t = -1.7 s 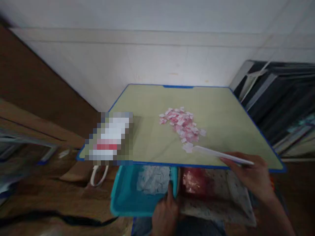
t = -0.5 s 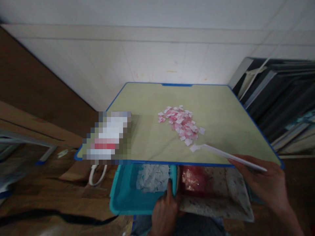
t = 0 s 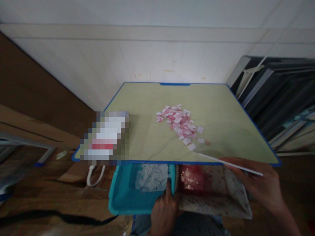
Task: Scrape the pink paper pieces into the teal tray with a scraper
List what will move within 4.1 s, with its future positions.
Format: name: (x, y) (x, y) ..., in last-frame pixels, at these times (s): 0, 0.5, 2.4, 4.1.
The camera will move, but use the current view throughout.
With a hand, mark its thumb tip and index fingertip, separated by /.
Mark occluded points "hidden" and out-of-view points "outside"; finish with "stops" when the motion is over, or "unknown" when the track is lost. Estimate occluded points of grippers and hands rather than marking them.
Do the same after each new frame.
white plastic scraper: (229, 165) (188, 157) (233, 145) hidden
right hand: (233, 170)/(226, 166) (199, 159)/(189, 157) (237, 148)/(233, 142) unknown

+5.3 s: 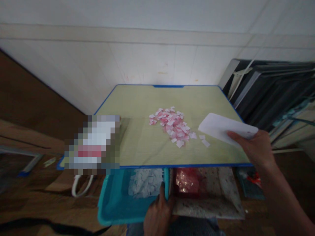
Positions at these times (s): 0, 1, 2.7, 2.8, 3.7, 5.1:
white plastic scraper: (226, 129) (223, 138) (240, 146) (245, 146) hidden (223, 132)
small bunch of pale paper pieces: (203, 140) (206, 144) (204, 140) (205, 140) hidden (210, 136)
right hand: (228, 135)/(229, 131) (226, 143)/(225, 142) (241, 151)/(243, 149) (243, 151)/(245, 149) unknown

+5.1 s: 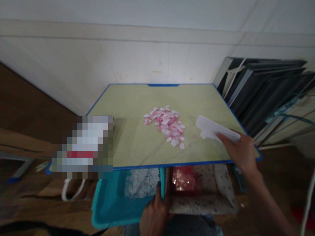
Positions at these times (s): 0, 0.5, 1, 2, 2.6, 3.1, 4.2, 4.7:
white plastic scraper: (217, 129) (232, 139) (225, 137) (213, 146) (208, 152) (214, 155) (223, 122) (218, 149)
small bunch of pale paper pieces: (205, 134) (204, 129) (205, 130) (207, 132) (207, 132) (207, 132) (207, 132) (200, 151)
right hand: (220, 136)/(220, 135) (232, 145)/(234, 144) (225, 143)/(226, 141) (216, 151)/(217, 152) (212, 155)/(215, 158) (215, 157)/(214, 157) (226, 127)/(227, 126) (218, 152)/(216, 150)

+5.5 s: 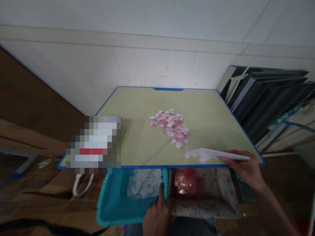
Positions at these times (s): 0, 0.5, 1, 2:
white plastic scraper: (219, 154) (214, 154) (188, 156) (141, 143)
small bunch of pale paper pieces: (200, 157) (201, 158) (178, 160) (136, 160)
right hand: (220, 158)/(218, 157) (216, 158)/(214, 157) (189, 159)/(187, 159) (145, 147)/(144, 145)

